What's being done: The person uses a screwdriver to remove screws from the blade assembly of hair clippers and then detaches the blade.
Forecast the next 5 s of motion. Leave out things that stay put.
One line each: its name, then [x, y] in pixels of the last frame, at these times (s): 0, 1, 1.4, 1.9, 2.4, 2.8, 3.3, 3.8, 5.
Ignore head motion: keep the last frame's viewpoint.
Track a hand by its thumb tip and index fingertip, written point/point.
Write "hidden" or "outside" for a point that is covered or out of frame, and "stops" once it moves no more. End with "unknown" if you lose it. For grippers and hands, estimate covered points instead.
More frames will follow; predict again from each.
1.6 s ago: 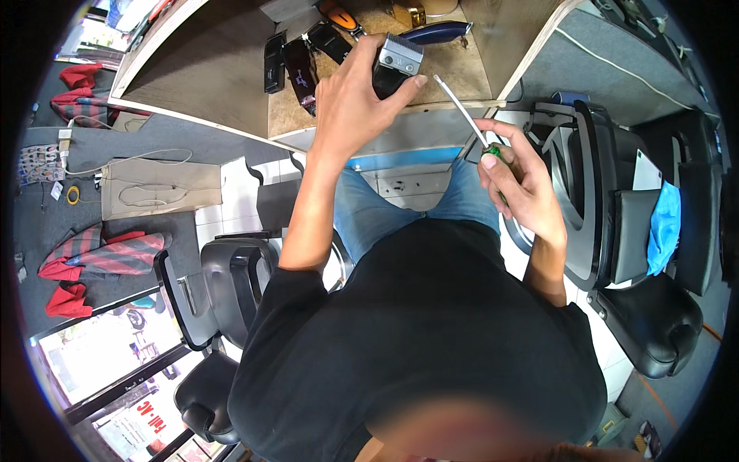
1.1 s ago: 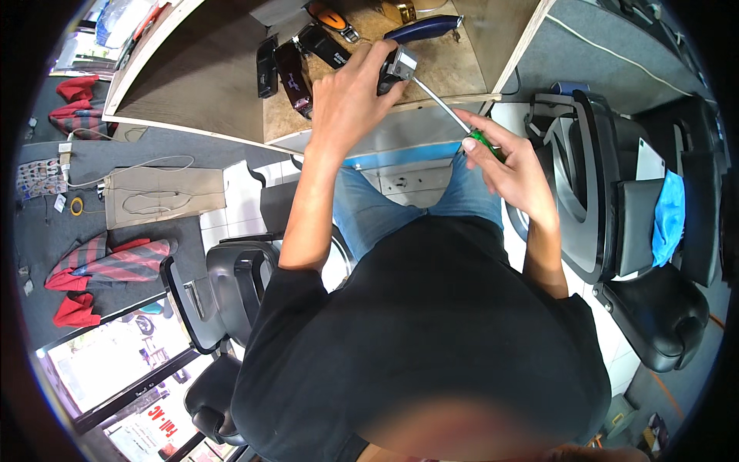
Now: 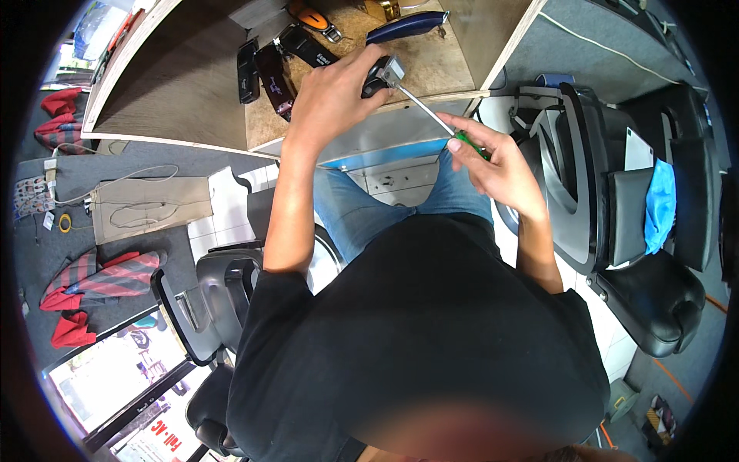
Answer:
green-handled screwdriver: [455, 134] [457, 122] [460, 121] [465, 117] [461, 124] [463, 117] [461, 114] [456, 110] [452, 115]
right hand: [452, 145]/[442, 118] [473, 119]/[468, 91] [469, 138]/[464, 94] [477, 128]/[481, 101] [465, 120]/[477, 131] [462, 128]/[478, 126] [465, 129]/[478, 116] [465, 128]/[477, 111] [461, 130]/[478, 117]

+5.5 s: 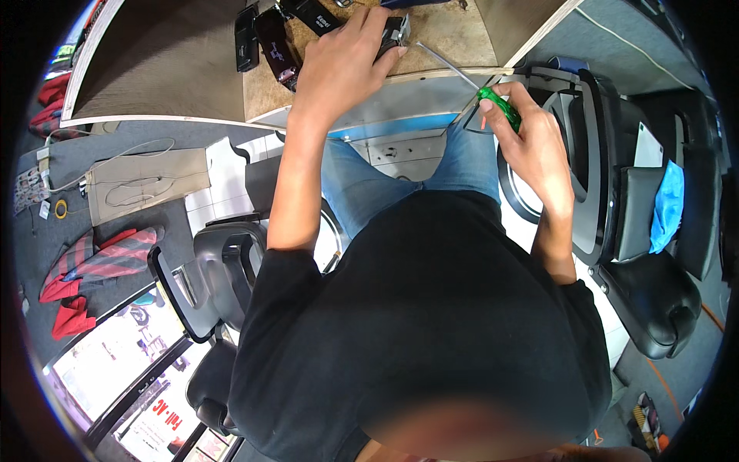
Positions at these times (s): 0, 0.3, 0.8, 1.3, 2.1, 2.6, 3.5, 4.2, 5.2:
green-handled screwdriver: [482, 91] [475, 92] [476, 93] [479, 93] [472, 91] [470, 90] [475, 75] [471, 74] [472, 66]
left hand: [404, 51]/[387, 20] [413, 54]/[392, 19] [410, 53]/[390, 21] [417, 58]/[399, 22] [400, 49]/[383, 18] [397, 49]/[378, 21] [404, 47]/[388, 17] [401, 45]/[380, 14] [396, 41]/[375, 12]
right hand: [486, 106]/[497, 102] [480, 104]/[488, 100] [483, 105]/[488, 101] [494, 91]/[472, 99] [480, 100]/[464, 91] [477, 99]/[463, 90] [474, 88]/[467, 73] [478, 83]/[496, 85] [481, 83]/[494, 69]

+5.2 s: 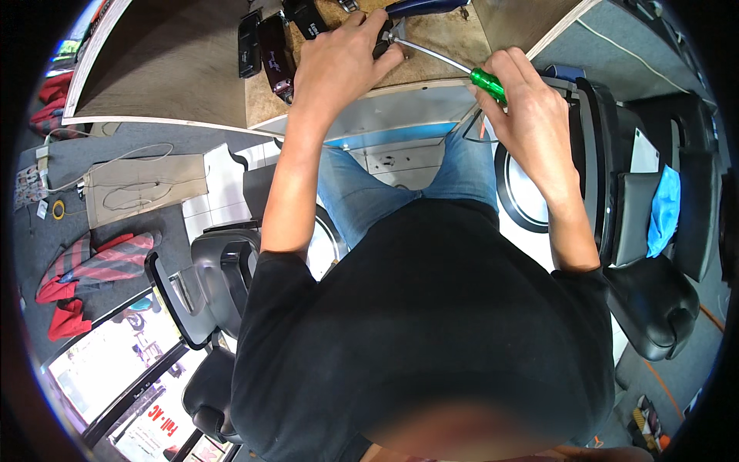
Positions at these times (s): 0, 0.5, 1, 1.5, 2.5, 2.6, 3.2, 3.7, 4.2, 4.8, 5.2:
black hair clipper: [383, 38] [381, 40] [380, 40] [380, 39] [339, 69] [339, 74] [345, 77] [345, 83] stops
green-handled screwdriver: [473, 74] [466, 84] [465, 84] [471, 80] [423, 20] [424, 23] [428, 21] [431, 23] [429, 25] [421, 25] [420, 25]
silver clipper blade: [397, 31] [393, 33] [394, 30] [393, 29] [366, 7] [367, 9] [373, 18] [376, 20] [380, 21] [373, 15] [365, 12]
left hand: [398, 48]/[377, 19] [396, 49]/[376, 20] [396, 48]/[374, 21] [395, 46]/[372, 24] [370, 16]/[374, 22] [369, 18]/[373, 29] [365, 22]/[382, 51] [364, 23]/[388, 38] [371, 26]/[386, 47] [362, 23]/[384, 50] [356, 18]/[384, 46]
right hand: [482, 90]/[495, 77] [467, 95]/[483, 77] [463, 96]/[483, 85] [462, 89]/[474, 79] [395, 30]/[396, 3] [393, 30]/[394, 2] [392, 32]/[385, 16] [391, 34]/[395, 22] [393, 33]/[382, 10] [383, 36]/[371, 16] [379, 34]/[369, 12]

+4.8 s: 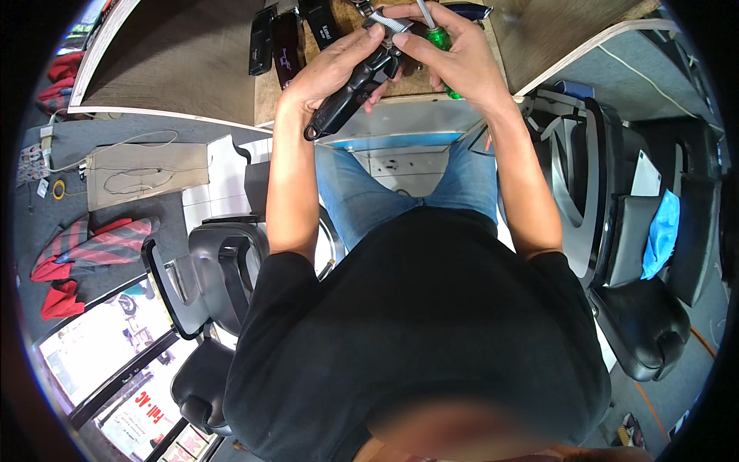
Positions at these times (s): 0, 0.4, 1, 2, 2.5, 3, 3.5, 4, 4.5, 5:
black hair clipper: [352, 90] [353, 89] [356, 84] [350, 86] [348, 90] [332, 90] [336, 91] [344, 96] stops
green-handled screwdriver: [438, 36] [437, 36] [494, 23] [425, 43] [460, 45] stops
silver clipper blade: [390, 22] [385, 19] [433, 6] [409, 33] [399, 46] stops
left hand: [379, 29]/[398, 57] [373, 24]/[398, 54] [359, 17]/[403, 46] [358, 23]/[390, 43] [348, 26]/[383, 47] [321, 24]/[366, 50] [332, 29]/[370, 54] [345, 34]/[378, 57] [351, 38]/[384, 61] [348, 37]/[385, 60]
right hand: [399, 44]/[388, 22] [395, 42]/[387, 18] [452, 9]/[456, 9] [414, 48]/[418, 36] [427, 35]/[428, 40] [425, 41]/[425, 46] [425, 41]/[424, 45] [425, 40]/[425, 45] stops

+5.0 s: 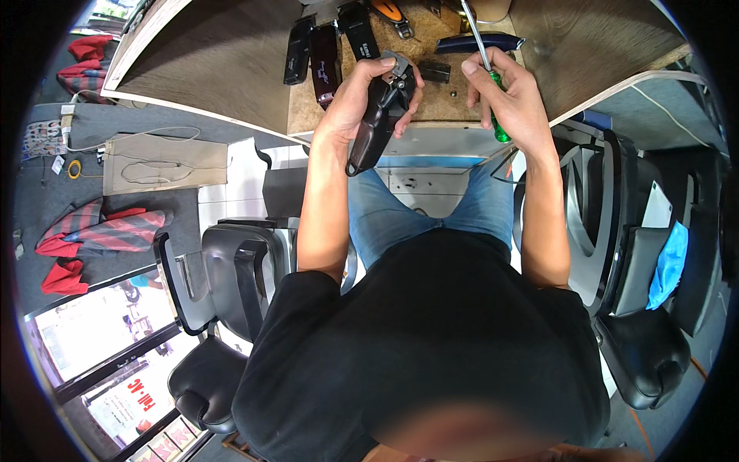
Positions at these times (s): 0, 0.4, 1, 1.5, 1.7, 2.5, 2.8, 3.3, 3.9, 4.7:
green-handled screwdriver: [492, 75] [501, 72] [531, 106] [535, 117] [530, 135] [527, 144] [531, 152] [524, 150] [527, 117] [523, 77]
right hand: [465, 66]/[462, 71] [474, 62]/[469, 69] [507, 93]/[502, 84] [522, 127]/[532, 91] [527, 164]/[530, 109] [531, 199]/[540, 149] [538, 173]/[540, 146] [529, 173]/[516, 146] [538, 152]/[520, 118] [542, 125]/[517, 104]

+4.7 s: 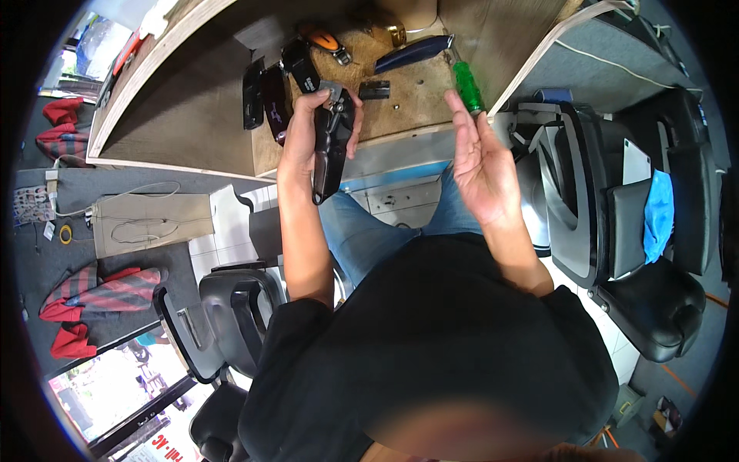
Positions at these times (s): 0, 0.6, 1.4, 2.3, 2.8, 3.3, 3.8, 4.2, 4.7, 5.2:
green-handled screwdriver: [463, 74] [442, 68] [442, 68] [442, 68] [442, 68] [442, 68] [442, 68] [442, 68] hidden hidden
silver clipper blade: [374, 90] [374, 90] [374, 90] [374, 90] [374, 90] [374, 90] [374, 90] [377, 81] [380, 70] [374, 75]
right hand: [491, 115]/[462, 101] [412, 95]/[411, 88] [426, 79]/[412, 63] [429, 87]/[424, 76] [427, 86]/[424, 77] [423, 86]/[419, 74] [390, 101]/[387, 82] [389, 89]/[389, 80] [394, 75]/[396, 67] [388, 76]/[384, 75]

